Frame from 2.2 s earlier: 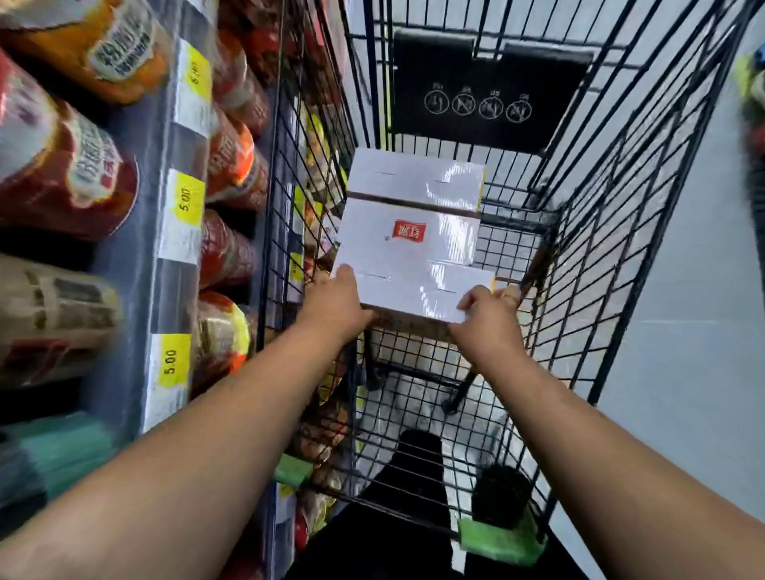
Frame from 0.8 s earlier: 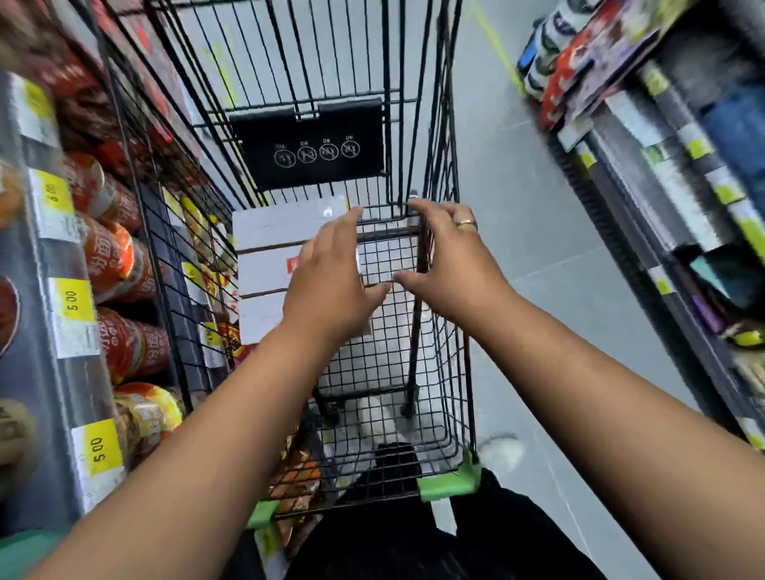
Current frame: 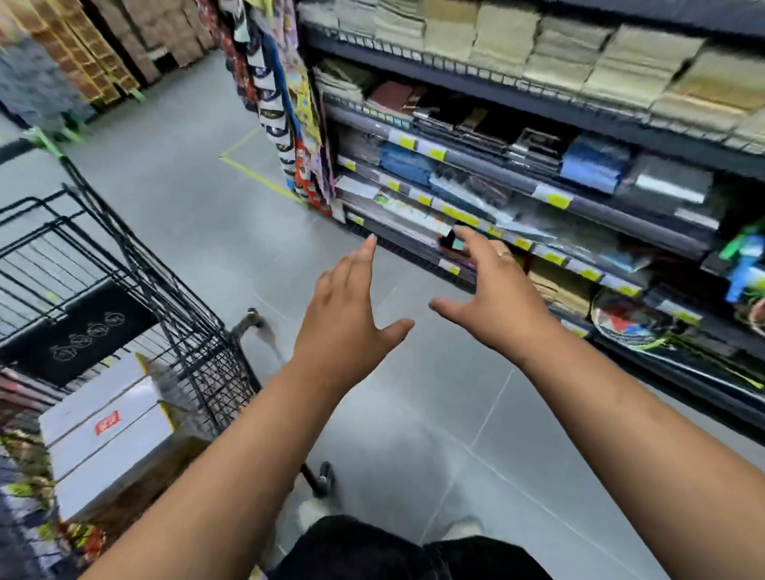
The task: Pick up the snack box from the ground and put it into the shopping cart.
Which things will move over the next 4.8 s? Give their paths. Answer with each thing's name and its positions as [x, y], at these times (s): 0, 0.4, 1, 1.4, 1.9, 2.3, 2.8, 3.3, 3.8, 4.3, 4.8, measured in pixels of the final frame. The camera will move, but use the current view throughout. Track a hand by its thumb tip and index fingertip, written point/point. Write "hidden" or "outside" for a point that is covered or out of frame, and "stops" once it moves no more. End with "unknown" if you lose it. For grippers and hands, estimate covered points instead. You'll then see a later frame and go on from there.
left hand: [414, 313]/[371, 228] [615, 297]/[616, 182] outside outside unknown
right hand: [427, 296]/[453, 221] [642, 285]/[705, 208] outside outside unknown

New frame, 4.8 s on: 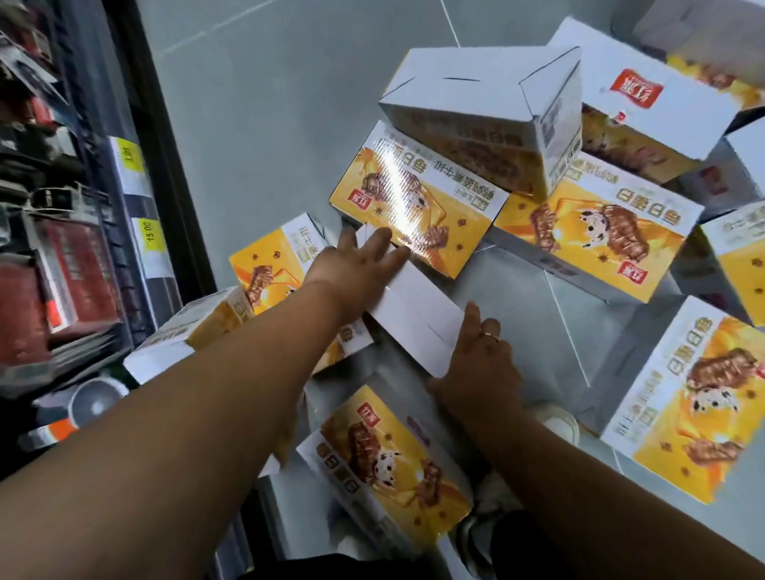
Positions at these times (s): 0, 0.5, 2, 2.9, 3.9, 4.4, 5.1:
white and yellow snack box: [414, 307] [542, 339] hidden hidden hidden hidden hidden
left hand: [364, 282]/[403, 237] [377, 332]/[444, 158] unknown
right hand: [423, 373]/[473, 298] [682, 556]/[741, 302] unknown

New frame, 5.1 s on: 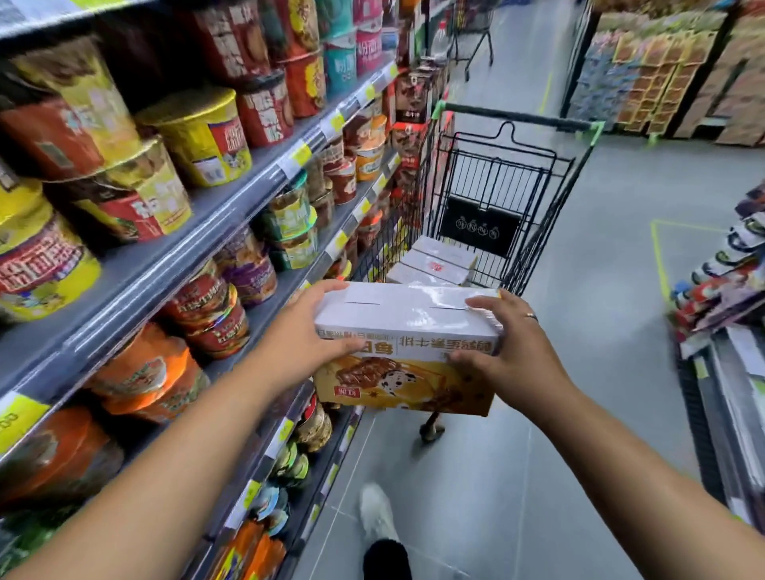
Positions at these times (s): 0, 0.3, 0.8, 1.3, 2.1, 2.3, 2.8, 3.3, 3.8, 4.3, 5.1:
white and yellow snack box: [408, 344] [404, 266] [415, 245] [417, 262] [408, 298] [408, 299] [415, 278] [412, 292] [412, 292] [412, 292] hidden
left hand: [364, 336]/[350, 280] [374, 274]/[368, 233] [389, 254]/[390, 224] [392, 266]/[396, 246] [383, 297]/[390, 279] [382, 300]/[390, 282] [408, 276]/[405, 254] [405, 235]/[386, 206] [357, 240]/[317, 207] [231, 450]/[131, 431] unknown
right hand: [450, 349]/[461, 297] [436, 286]/[451, 247] [438, 268]/[453, 236] [434, 282]/[449, 257] [429, 313]/[435, 300] [428, 316]/[435, 301] [426, 284]/[439, 266] [421, 234]/[422, 204] [360, 232]/[346, 192] [227, 428]/[174, 366] unknown

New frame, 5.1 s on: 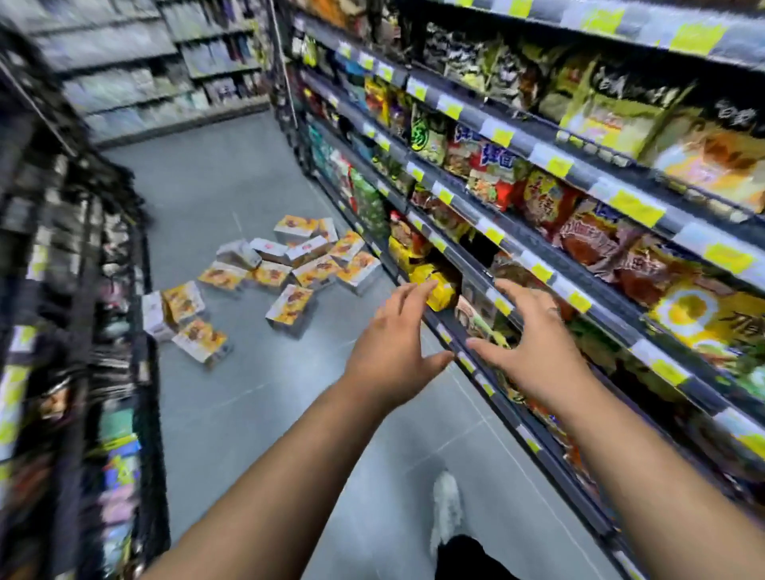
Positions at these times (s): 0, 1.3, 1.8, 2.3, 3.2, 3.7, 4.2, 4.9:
white and yellow snack box: [307, 250] [307, 250] [307, 250] [307, 250] [304, 251] [298, 237] [267, 173] [266, 109]
left hand: [455, 349]/[438, 275] [232, 183]/[214, 159] [254, 159]/[242, 142] [258, 186]/[252, 173] [293, 260]/[286, 246] [287, 244]/[281, 233] [244, 176]/[247, 166] [239, 111]/[249, 89]
right hand: [467, 340]/[491, 278] [254, 176]/[258, 154] [273, 152]/[275, 137] [283, 184]/[289, 170] [323, 251]/[313, 239] [315, 236]/[309, 225] [287, 178]/[285, 164] [288, 118]/[294, 96]

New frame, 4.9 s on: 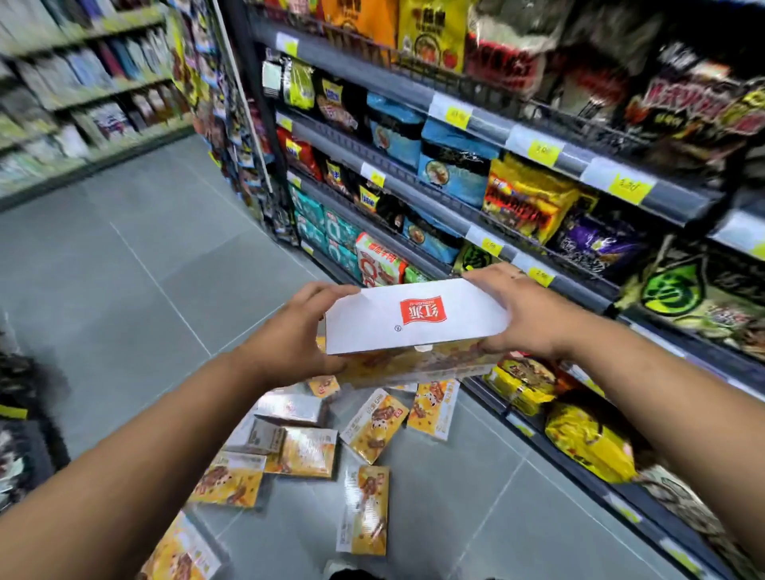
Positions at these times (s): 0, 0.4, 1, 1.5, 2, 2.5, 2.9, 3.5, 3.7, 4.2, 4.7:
white and yellow snack box: [414, 329] [604, 349] outside outside hidden hidden hidden hidden hidden hidden hidden
left hand: [359, 364]/[367, 292] [544, 361]/[554, 263] outside outside unknown
right hand: [485, 351]/[468, 277] [718, 376]/[720, 296] outside unknown

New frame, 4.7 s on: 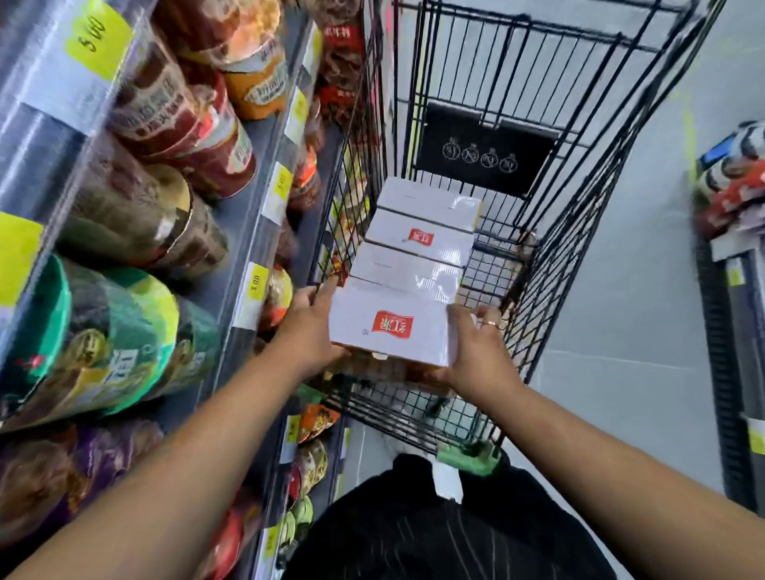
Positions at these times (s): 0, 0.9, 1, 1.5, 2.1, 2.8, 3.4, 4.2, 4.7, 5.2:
white and yellow snack box: [392, 331] [383, 358] [385, 357] [404, 356] [404, 356] hidden hidden hidden hidden hidden
left hand: [348, 347]/[334, 279] [354, 351]/[351, 312] [362, 348]/[356, 309] [382, 326]/[351, 273] outside unknown
right hand: [427, 378]/[450, 306] [412, 380]/[423, 336] [413, 381]/[421, 327] [410, 340]/[418, 270] [348, 563]/[281, 470] unknown

